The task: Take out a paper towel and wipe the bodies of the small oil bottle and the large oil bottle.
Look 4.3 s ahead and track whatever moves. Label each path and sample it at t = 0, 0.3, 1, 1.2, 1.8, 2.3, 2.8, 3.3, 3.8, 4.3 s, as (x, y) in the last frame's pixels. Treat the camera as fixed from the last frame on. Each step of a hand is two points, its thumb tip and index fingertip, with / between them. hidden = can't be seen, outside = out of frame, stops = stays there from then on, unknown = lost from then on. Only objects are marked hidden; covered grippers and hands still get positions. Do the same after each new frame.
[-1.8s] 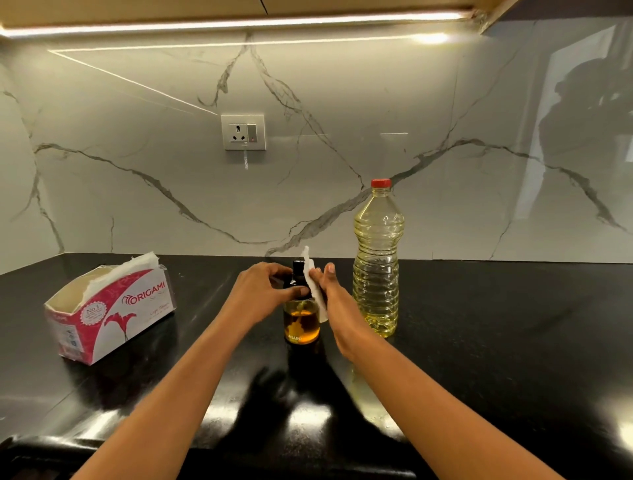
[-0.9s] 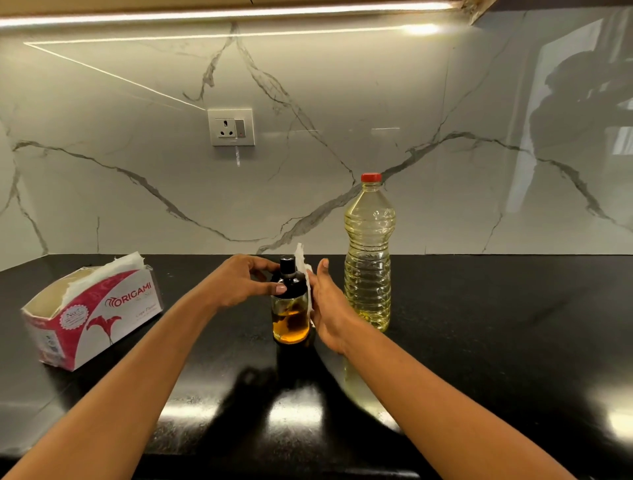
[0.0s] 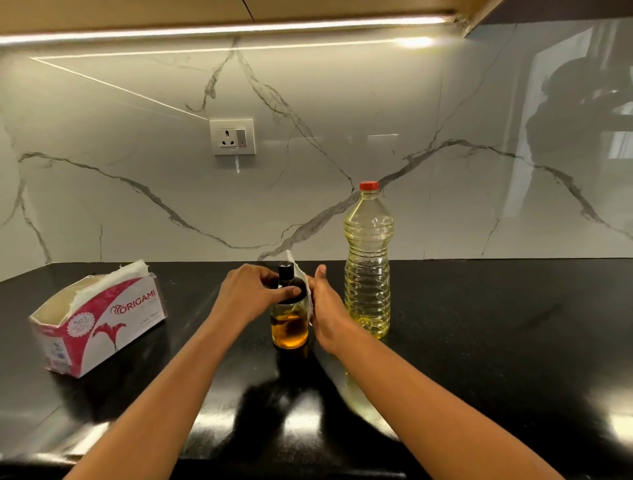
white paper towel: (303, 281) (306, 303) (307, 296) (301, 310) (299, 292) (314, 301) (312, 300) (313, 300) (309, 289) (314, 295)
left hand: (299, 285)/(282, 275) (288, 294)/(284, 280) (287, 299)/(291, 281) (285, 292)/(284, 270) (277, 289)/(275, 277) (276, 290)/(281, 279) (293, 292)/(285, 278) (289, 297)/(291, 280) (280, 297)/(291, 282) (278, 294)/(288, 277)
right hand: (318, 265)/(287, 276) (326, 276)/(301, 287) (314, 271)/(291, 289) (316, 275)/(300, 291) (324, 267)/(293, 281) (324, 285)/(303, 291) (323, 285)/(304, 288) (323, 277)/(302, 286) (313, 267)/(300, 277) (321, 268)/(302, 275)

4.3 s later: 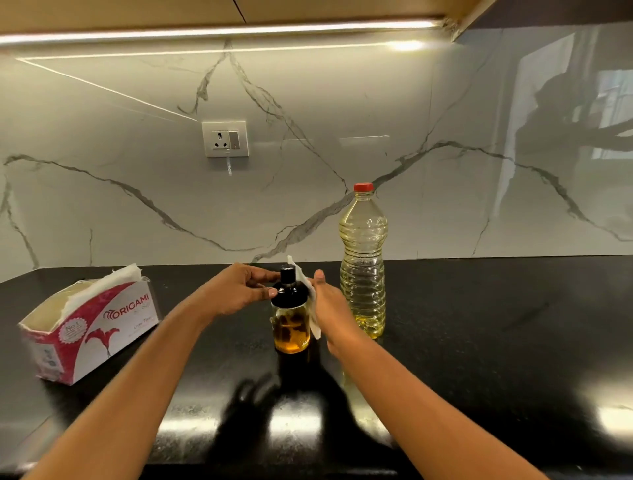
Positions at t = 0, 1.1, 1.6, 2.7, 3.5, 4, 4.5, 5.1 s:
small oil bottle with black lid: (290, 317) (284, 316) (281, 317) (282, 319) (285, 314) (276, 315) (274, 318) (280, 316)
white paper towel: (310, 296) (292, 279) (299, 303) (305, 307) (300, 294) (299, 309) (302, 308) (294, 289)
left hand: (274, 295)/(283, 278) (279, 307)/(269, 278) (279, 305)/(267, 278) (277, 320)/(266, 289) (260, 313)/(279, 275) (287, 325)/(280, 294) (275, 331)/(276, 292) (284, 328)/(269, 285)
right hand: (317, 268)/(298, 276) (296, 282)/(283, 281) (298, 293)/(290, 286) (305, 294)/(298, 284) (311, 293)/(300, 278) (302, 291)/(290, 277) (304, 289)/(288, 277) (303, 299)/(291, 284)

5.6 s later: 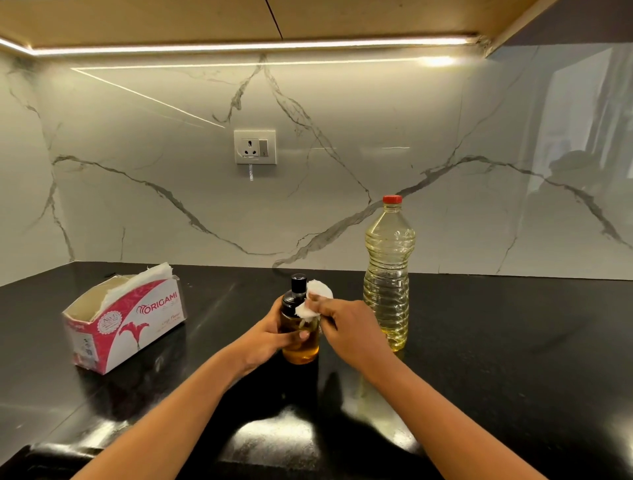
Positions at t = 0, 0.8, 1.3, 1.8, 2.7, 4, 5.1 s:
small oil bottle with black lid: (299, 326) (306, 310) (332, 312) stops
large clear plastic oil bottle: (388, 277) (388, 277) (388, 277) (386, 276) (359, 289) (363, 294) (360, 300)
white paper towel: (314, 299) (322, 306) (419, 305) (421, 245) (371, 228) (377, 244) (383, 246)
red bottle cap: (393, 199) (393, 199) (393, 199) (380, 200) (356, 202) (366, 203) (364, 204)
left hand: (316, 341)/(303, 295) (297, 321)/(289, 297) (356, 257)/(356, 250) (407, 191)/(396, 191) (364, 215)/(360, 204) (362, 217)/(374, 217) (358, 215)/(379, 213)
right hand: (321, 315)/(306, 296) (335, 310)/(319, 301) (433, 283)/(427, 272) (427, 225)/(417, 218) (383, 222)/(370, 213) (385, 240)/(386, 217) (343, 277)/(371, 242)

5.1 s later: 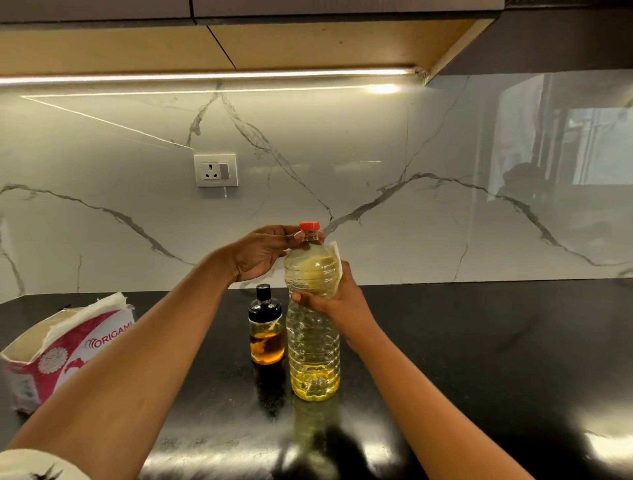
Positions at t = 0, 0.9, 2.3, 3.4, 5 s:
large clear plastic oil bottle: (314, 317) (297, 320) (288, 325) (284, 326) (279, 329)
white paper towel: (330, 264) (310, 259) (300, 256) (304, 263) (293, 248)
red bottle cap: (310, 226) (293, 227) (284, 228) (279, 230) (272, 231)
left hand: (303, 236)/(323, 233) (300, 240)/(303, 238) (288, 239)/(288, 238) (281, 248)/(289, 237) (280, 241)/(277, 237)
right hand: (291, 296)/(321, 261) (317, 257)/(303, 249) (257, 280)/(296, 248) (309, 257)/(294, 253) (276, 248)/(278, 252)

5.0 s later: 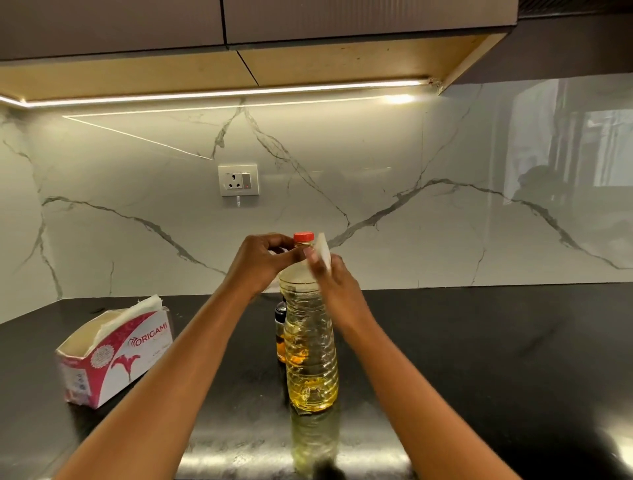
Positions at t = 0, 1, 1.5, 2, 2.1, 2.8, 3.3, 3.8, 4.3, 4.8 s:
large clear plastic oil bottle: (309, 328) (319, 346) (324, 355) (333, 343) (331, 345) (305, 328) (305, 324) (324, 323) (339, 320) (348, 316)
white paper towel: (322, 252) (328, 326) (331, 363) (331, 363) (331, 363) (331, 363) (341, 369) (349, 310) (363, 269) (371, 256)
red bottle cap: (304, 237) outside outside stops

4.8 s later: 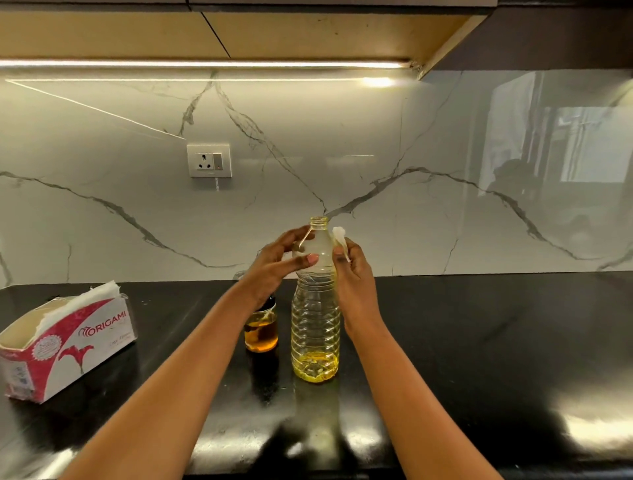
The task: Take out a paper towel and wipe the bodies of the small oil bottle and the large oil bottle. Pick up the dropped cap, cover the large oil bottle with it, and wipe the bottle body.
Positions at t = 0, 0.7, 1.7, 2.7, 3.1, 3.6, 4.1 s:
large clear plastic oil bottle: (316, 304) (310, 304) (325, 316) stops
white paper towel: (340, 242) (331, 281) (420, 453) outside outside outside (391, 466)
red bottle cap: outside outside outside outside outside outside (482, 381)
left hand: (319, 255)/(315, 228) (323, 233)/(323, 226) (427, 427)/(430, 419) outside outside outside (378, 420)/(396, 416)
right hand: (334, 245)/(334, 235) (334, 258)/(313, 265) (433, 433)/(432, 433) outside outside outside (479, 402)/(478, 379)

